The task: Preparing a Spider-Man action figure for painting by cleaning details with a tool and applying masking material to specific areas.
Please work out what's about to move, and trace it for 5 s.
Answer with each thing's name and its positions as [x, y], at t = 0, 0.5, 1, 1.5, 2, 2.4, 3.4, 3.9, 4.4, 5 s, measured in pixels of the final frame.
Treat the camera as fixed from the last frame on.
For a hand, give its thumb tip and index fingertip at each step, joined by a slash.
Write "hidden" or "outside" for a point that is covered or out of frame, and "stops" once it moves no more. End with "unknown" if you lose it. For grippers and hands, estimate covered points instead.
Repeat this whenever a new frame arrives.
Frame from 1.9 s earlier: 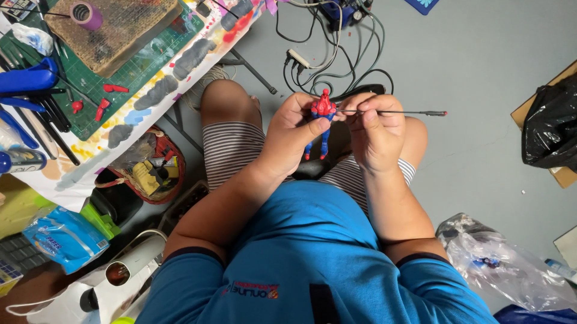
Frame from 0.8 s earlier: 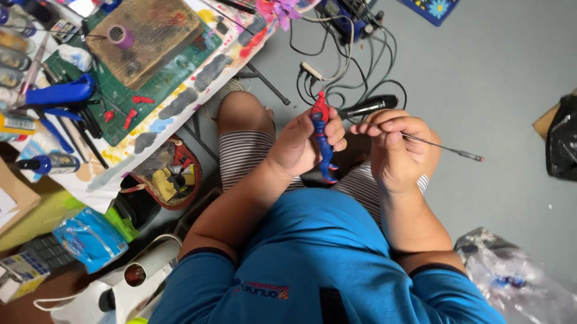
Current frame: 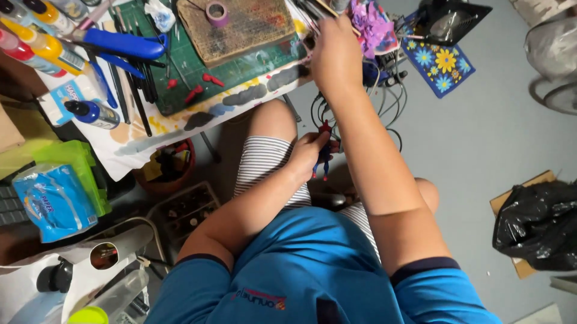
red and blue Spider-Man action figure: [324, 148] [326, 137] [336, 142] [298, 148] [267, 163] [282, 168] [309, 160] [355, 81] [376, 62] [388, 60]
left hand: [328, 132]/[330, 138] [328, 136]/[328, 136] [337, 145]/[338, 139] [299, 148]/[301, 141] [268, 165]/[270, 161] [284, 167]/[287, 175] [310, 158]/[315, 159] [357, 79]/[363, 60] [380, 60]/[386, 40] [385, 69]/[377, 65]
right hand: [329, 37]/[321, 34] [395, 85]/[396, 76] [407, 187]/[410, 183] [380, 121]/[382, 116] [358, 77]/[357, 73] [396, 35]/[401, 28] [388, 43]/[387, 46] [406, 30]/[407, 32] [388, 29]/[387, 26] [386, 24]/[391, 28]

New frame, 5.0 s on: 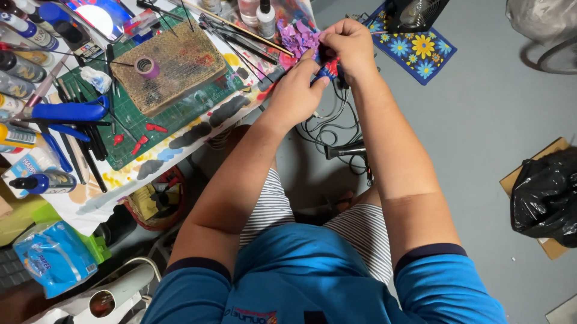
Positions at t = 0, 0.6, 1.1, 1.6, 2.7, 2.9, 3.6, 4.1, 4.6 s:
red and blue Spider-Man action figure: [325, 72] [324, 72] [328, 96] [353, 135] [364, 153] [363, 153] stops
long strip of purple masking tape: [317, 38] [353, 13] [400, 55] [405, 142] [382, 141] [379, 142] [376, 143] stops
left hand: [324, 81]/[317, 78] [326, 78]/[318, 66] [327, 96]/[328, 97] [353, 134]/[361, 131] [371, 155]/[371, 142] [371, 154]/[370, 141] [372, 154]/[368, 141] [375, 156]/[367, 140] [371, 153]/[367, 143]
right hand: [321, 37]/[326, 39] [360, 14]/[370, 21] [380, 82]/[406, 60] [410, 141]/[422, 146] [389, 142]/[404, 149] [385, 143]/[401, 149] [381, 144]/[396, 150] stops

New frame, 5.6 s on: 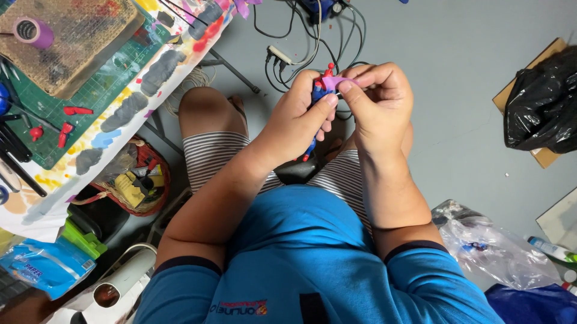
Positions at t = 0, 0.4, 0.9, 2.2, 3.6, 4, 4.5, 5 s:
red and blue Spider-Man action figure: [320, 97] [319, 97] [324, 97] [328, 102] [330, 106] [333, 107] [329, 108] [304, 107]
long strip of purple masking tape: [334, 83] [334, 83] [340, 85] [344, 90] [343, 94] [341, 97] [340, 96] [312, 89]
left hand: [331, 94]/[332, 87] [331, 96]/[331, 89] [342, 99]/[333, 92] [337, 93]/[340, 98] [339, 109]/[340, 102] [342, 114]/[335, 104] [338, 109]/[341, 102] [310, 101]/[316, 88]
right hand: [340, 83]/[359, 86] [338, 83]/[358, 87] [338, 86]/[362, 89] [354, 88]/[365, 92] [347, 90]/[367, 62] [350, 87]/[366, 58] [354, 85]/[369, 61] [359, 57]/[368, 38]

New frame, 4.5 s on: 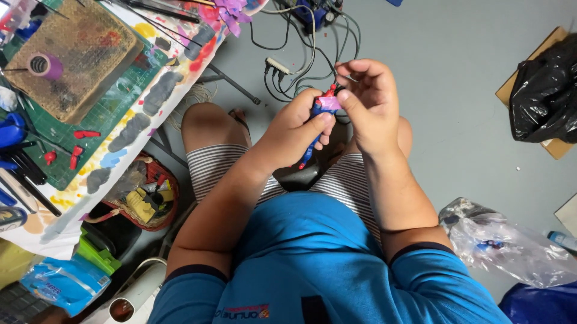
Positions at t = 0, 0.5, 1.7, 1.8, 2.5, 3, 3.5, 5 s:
red and blue Spider-Man action figure: [320, 115] [298, 116] [226, 24] [224, 23] [228, 22] [231, 22] [248, 44] [271, 66]
long strip of purple masking tape: [330, 103] [305, 98] outside outside outside outside [246, 14] [277, 39]
short piece of purple masking tape: hidden hidden hidden hidden hidden outside [307, 30] [312, 51]
left hand: [328, 116]/[332, 109] [304, 109]/[309, 97] [214, 1]/outside outside/[220, 1] outside/[223, 4] [230, 8]/[235, 5] [279, 44]/[257, 15] [292, 60]/[274, 40]
right hand: [342, 92]/[354, 68] [346, 65]/[353, 46] outside outside outside outside [304, 35]/[309, 32] [316, 47]/[317, 52]

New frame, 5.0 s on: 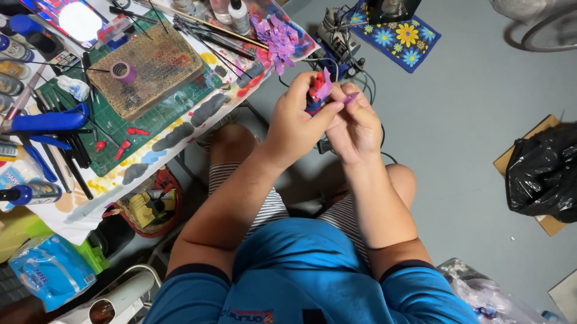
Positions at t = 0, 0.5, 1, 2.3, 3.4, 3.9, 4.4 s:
red and blue Spider-Man action figure: [315, 103] [317, 110] [296, 98] [272, 23] [316, 155] [327, 162] [328, 162]
long strip of purple masking tape: [325, 85] [329, 97] [297, 77] hidden [330, 151] hidden hidden
short piece of purple masking tape: [349, 98] [347, 112] [354, 133] [373, 121] [352, 157] [343, 164] [341, 164]
left hand: [333, 103]/[322, 85] [335, 112]/[330, 93] [321, 102]/[312, 88] [272, 33]/[268, 18] [324, 161]/[324, 155] [329, 172]/[331, 162] [329, 171]/[328, 171]
right hand: [351, 96]/[351, 100] [352, 113]/[355, 102] [359, 131]/[360, 132] [379, 120]/[387, 120] [357, 149]/[365, 148] [345, 158]/[352, 155] [342, 157]/[350, 151]

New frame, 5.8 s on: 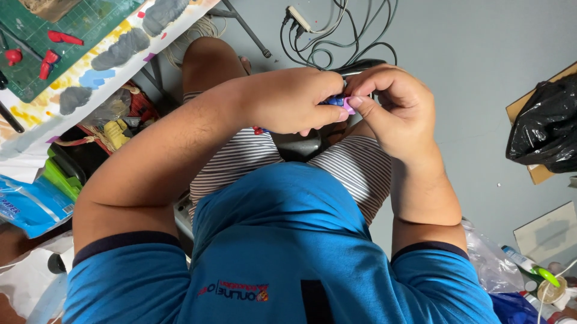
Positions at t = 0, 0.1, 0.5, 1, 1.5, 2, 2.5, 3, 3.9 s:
short piece of purple masking tape: [349, 106] [349, 106] [348, 105] [355, 98] [348, 103] [347, 90] [353, 87] [350, 92] [347, 83]
left hand: [335, 109]/[328, 115] [333, 110]/[326, 116] [341, 110]/[327, 110] [344, 112]/[335, 109] [346, 112]/[330, 110] [336, 116]/[333, 108] [341, 111]/[333, 102] [339, 114]/[338, 99] [342, 105]/[337, 110]
right hand: [349, 97]/[357, 94] [348, 98]/[356, 95] [348, 99]/[358, 99] [348, 98]/[360, 89] [347, 87]/[364, 63] [340, 104]/[361, 63] [363, 102]/[358, 103] [362, 103]/[351, 108] [370, 97]/[347, 93]

